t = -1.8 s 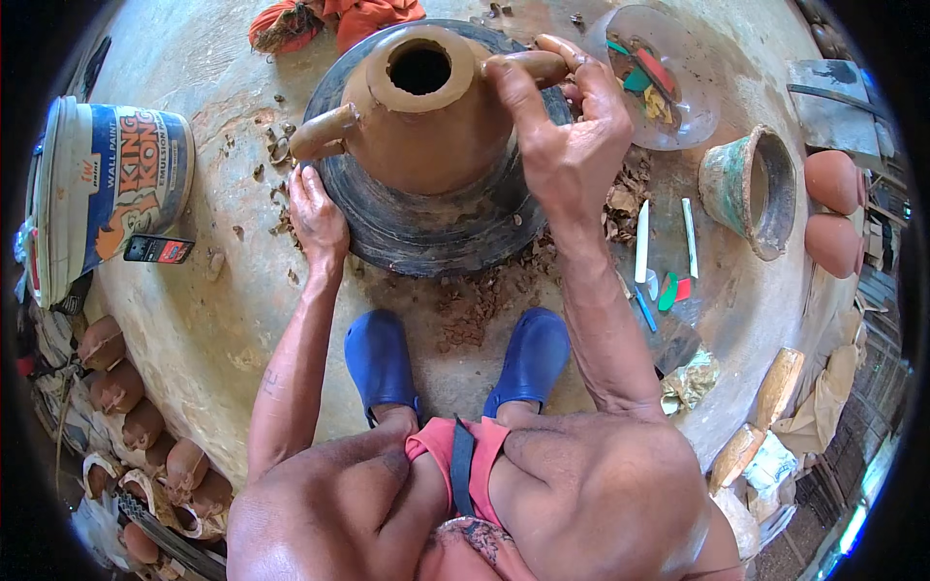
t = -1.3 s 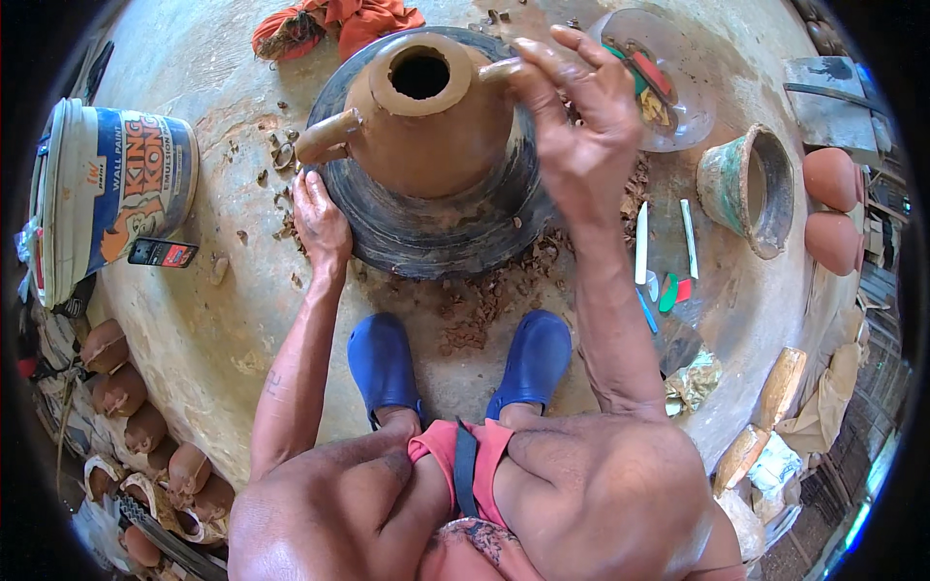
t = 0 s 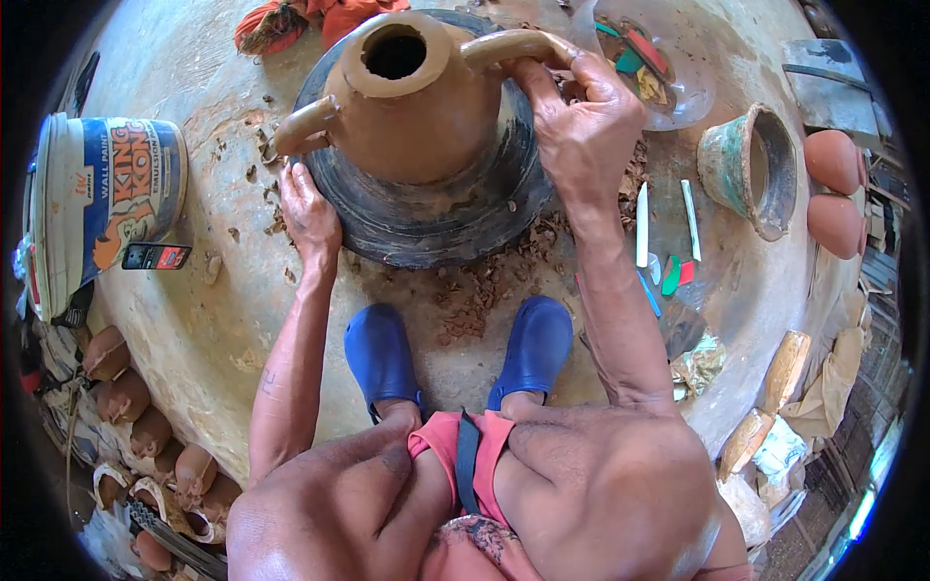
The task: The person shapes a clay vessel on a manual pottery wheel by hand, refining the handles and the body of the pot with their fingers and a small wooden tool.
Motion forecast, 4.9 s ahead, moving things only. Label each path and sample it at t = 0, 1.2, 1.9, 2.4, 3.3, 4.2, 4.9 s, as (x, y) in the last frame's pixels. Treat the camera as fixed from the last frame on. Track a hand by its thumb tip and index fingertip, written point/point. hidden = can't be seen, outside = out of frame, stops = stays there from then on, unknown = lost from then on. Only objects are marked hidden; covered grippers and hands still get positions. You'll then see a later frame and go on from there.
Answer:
two-handled brown clay vessel: (411, 102) (412, 105) (407, 100) (413, 103) (413, 103) (404, 107) (430, 99)
dark round pottery wheel: (423, 203) (424, 204) (417, 202) (420, 200) (411, 214) (400, 222) (404, 228)
left hand: (297, 188)/(287, 164) (300, 186)/(290, 164) (292, 185)/(284, 164) (300, 176)/(292, 160) (290, 180)/(282, 159) (289, 188)/(279, 172) (286, 166)/(283, 152)
right hand: (525, 58)/(533, 36) (526, 90)/(508, 64) (517, 112)/(489, 67) (539, 104)/(545, 85) (516, 102)/(513, 87) (506, 102)/(514, 89) (533, 136)/(529, 110)

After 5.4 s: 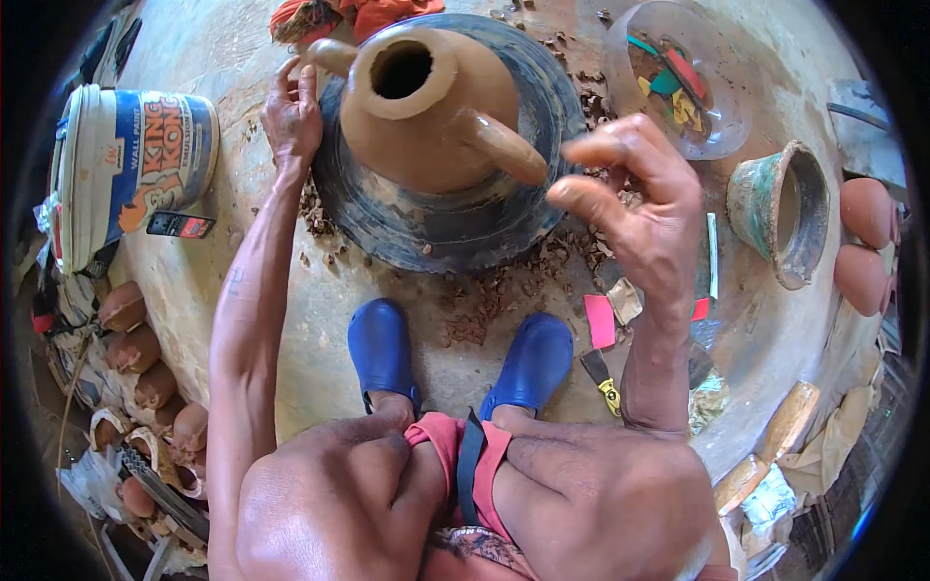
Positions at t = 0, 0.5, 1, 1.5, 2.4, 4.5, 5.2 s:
left hand: (321, 77)/(299, 68) (349, 154)/(309, 135) (348, 146)/(309, 127) (346, 139)/(307, 118) (343, 143)/(300, 123) unknown
right hand: (546, 182)/(567, 158) (498, 226)/(503, 187) (482, 221)/(495, 181) (479, 207)/(497, 182) (471, 186)/(552, 67) (520, 148)/(556, 108) (541, 126)/(568, 104)

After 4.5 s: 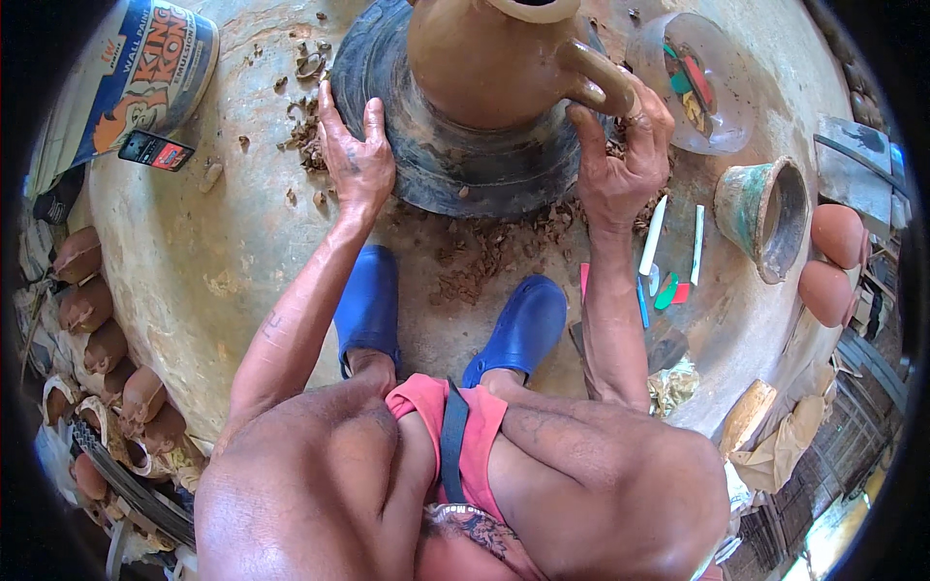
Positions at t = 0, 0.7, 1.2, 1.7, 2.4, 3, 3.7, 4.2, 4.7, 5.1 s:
two-handled brown clay vessel: (497, 55) (497, 50) (502, 51) (504, 48) (499, 48) (500, 50) (499, 69) (445, 52) (415, 62) (436, 68)
dark round pottery wheel: hidden (471, 152) (470, 152) (478, 152) (460, 158) (454, 163) (454, 173) (424, 119) (443, 121) (453, 122)
right hand: (572, 103)/(615, 76) (615, 83)/(636, 73) (592, 100)/(620, 84) (583, 131)/(599, 105) (519, 140)/(523, 68) (495, 188)/(503, 78) (599, 152)/(595, 156) (475, 78)/(467, 21) outside (433, 102)/(463, 12)

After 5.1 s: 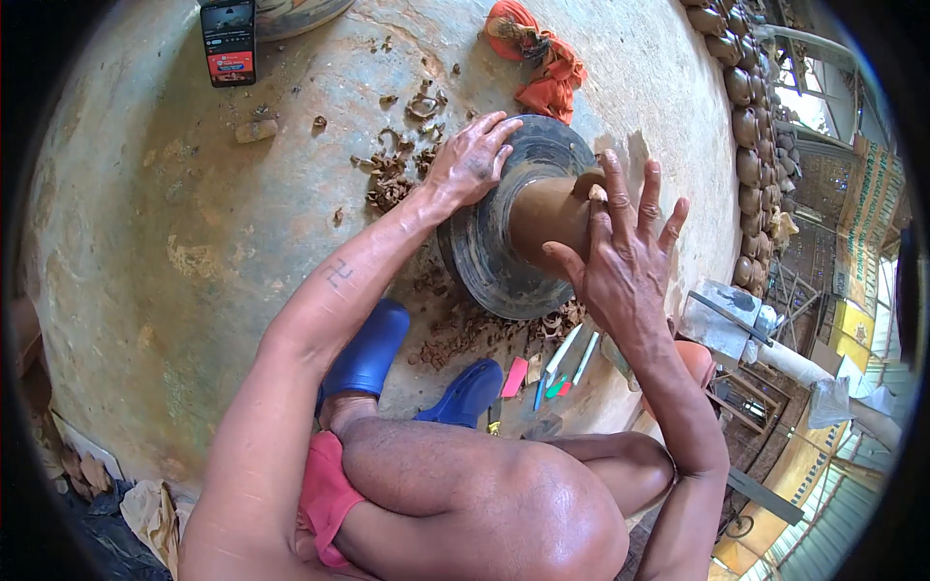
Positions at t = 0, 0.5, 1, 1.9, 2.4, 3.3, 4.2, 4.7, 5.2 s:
right hand: (554, 247)/(599, 204) (544, 254)/(599, 209) (575, 267)/(607, 231) (602, 205)/(620, 194) (601, 197)/(618, 192) (540, 241)/(572, 202) (576, 182)/(600, 172) (577, 184)/(599, 166) (584, 196)/(599, 172)

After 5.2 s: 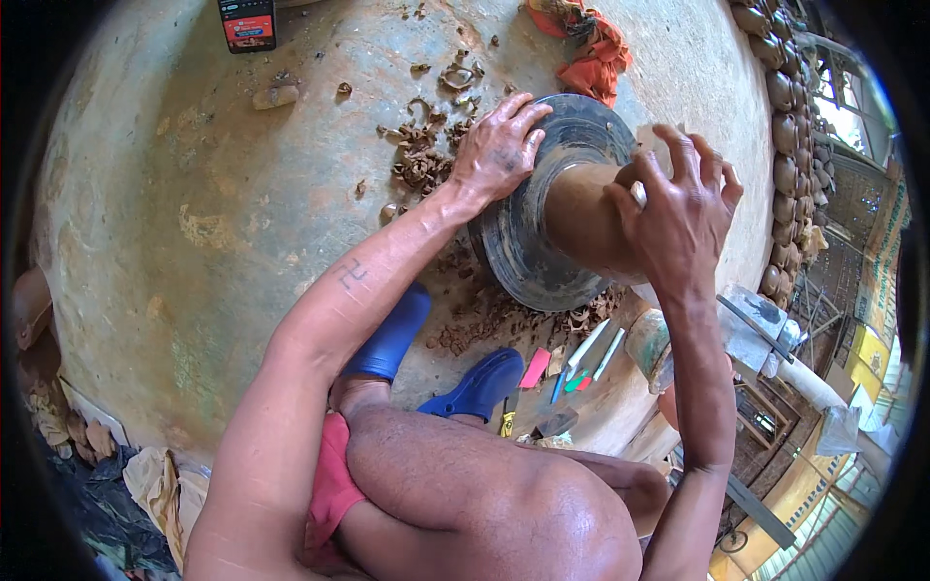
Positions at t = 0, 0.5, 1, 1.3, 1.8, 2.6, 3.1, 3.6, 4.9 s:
two-handled brown clay vessel: (596, 221) (597, 222) (602, 222) (610, 223) (618, 225) (624, 224) (633, 222) (653, 236) (639, 232)
dark round pottery wheel: (533, 219) (531, 219) (531, 220) (531, 220) (531, 219) (530, 214) (528, 210) (519, 193) (521, 228)
right hand: (627, 185)/(645, 160) (624, 169)/(648, 160) (632, 170)/(649, 162) (667, 163)/(682, 166) (671, 210)/(676, 196) (641, 181)/(659, 181) (718, 220)/(730, 201) (558, 280)/(597, 244) (533, 260)/(585, 215)

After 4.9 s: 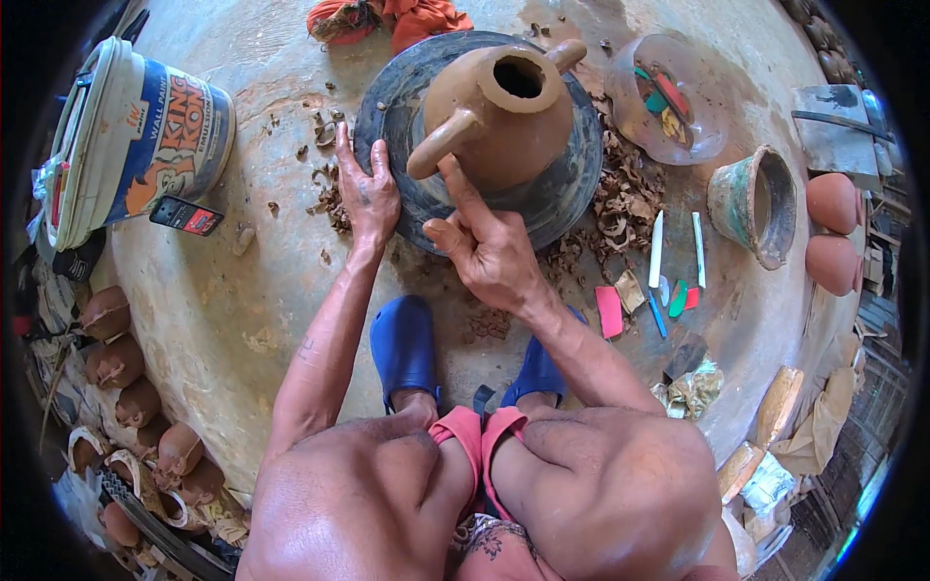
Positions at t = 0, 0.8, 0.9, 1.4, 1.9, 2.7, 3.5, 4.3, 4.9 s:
right hand: (424, 230)/(446, 151) (420, 234)/(447, 150) (417, 233)/(442, 149) (430, 245)/(451, 164) (417, 238)/(446, 154) (429, 234)/(441, 168) (427, 242)/(434, 158) (471, 204)/(473, 123) (439, 213)/(477, 120)

